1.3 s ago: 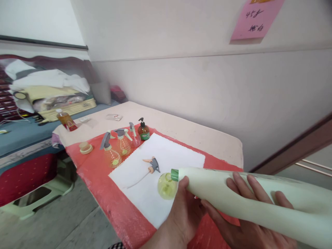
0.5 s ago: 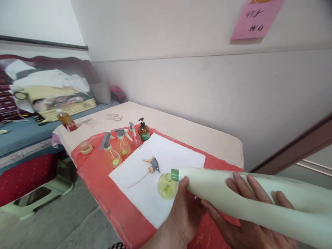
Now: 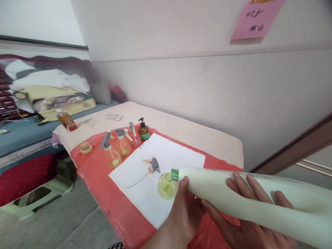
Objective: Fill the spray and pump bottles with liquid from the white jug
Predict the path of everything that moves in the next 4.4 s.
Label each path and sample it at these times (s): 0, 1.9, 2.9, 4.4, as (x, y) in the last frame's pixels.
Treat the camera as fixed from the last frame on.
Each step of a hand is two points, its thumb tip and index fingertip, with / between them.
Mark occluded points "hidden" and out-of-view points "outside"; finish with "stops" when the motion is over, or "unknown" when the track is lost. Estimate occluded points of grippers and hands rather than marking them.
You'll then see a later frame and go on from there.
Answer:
white detergent jug with green spout: (254, 201) (236, 165) (183, 152) (185, 154)
grey and orange spray head with tube: (153, 165) (153, 165) (140, 145) (149, 153)
left hand: (185, 177)/(202, 175) (139, 146)/(139, 148) (143, 149)/(142, 153) (155, 157)/(152, 155)
right hand: (209, 193)/(231, 178) (257, 177)/(252, 161) (188, 168)/(194, 156) (164, 194)/(172, 172)

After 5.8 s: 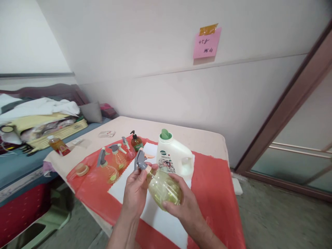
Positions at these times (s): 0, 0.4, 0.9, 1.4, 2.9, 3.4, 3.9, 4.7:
round yellow translucent spray bottle: (164, 189) (159, 189) (159, 193) (161, 189) (158, 190) (156, 193) (155, 191) (159, 200)
grey and orange spray head with tube: (142, 160) (135, 163) (136, 164) (134, 164) (128, 168) (130, 167) (129, 169) (134, 168)
left hand: (145, 169)/(148, 166) (142, 167)/(143, 164) (141, 168)/(143, 166) (141, 168)/(142, 165) (137, 163)/(144, 166) (141, 165)/(146, 170) (138, 164)/(143, 170) (144, 167)/(149, 174)
right hand: (164, 200)/(169, 175) (167, 195)/(168, 178) (172, 181)/(157, 185) (159, 205)/(170, 178) (158, 205)/(168, 179) (160, 195)/(162, 182) (153, 211)/(164, 179) (170, 188)/(155, 218)

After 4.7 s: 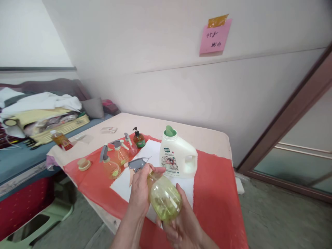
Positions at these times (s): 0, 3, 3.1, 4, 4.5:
round yellow translucent spray bottle: (164, 198) (207, 153) stops
grey and orange spray head with tube: (138, 165) (210, 140) stops
ribbed pale yellow spray bottle: (113, 169) (114, 166) (129, 169) (155, 191) (158, 192)
grey and pale yellow spray head with tube: (104, 154) (88, 159) (95, 154) (127, 160) (125, 161)
left hand: (148, 164)/(153, 171) (106, 159)/(103, 158) (112, 159)/(114, 157) (138, 162)/(144, 169) (134, 161)/(138, 166)

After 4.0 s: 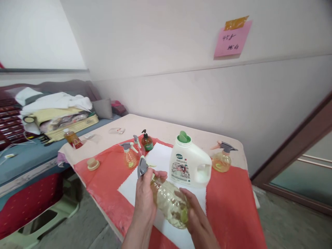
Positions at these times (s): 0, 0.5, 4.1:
white detergent jug with green spout: (189, 162) (189, 162) (229, 198)
ribbed pale yellow spray bottle: (171, 203) (173, 202) (162, 198)
grey and pale yellow spray head with tube: (143, 167) (141, 167) (108, 169)
left hand: (151, 168)/(156, 176) (146, 166)/(150, 172) (116, 161)/(123, 166)
right hand: (187, 207)/(180, 192) (181, 218)/(181, 189) (213, 201)/(213, 177)

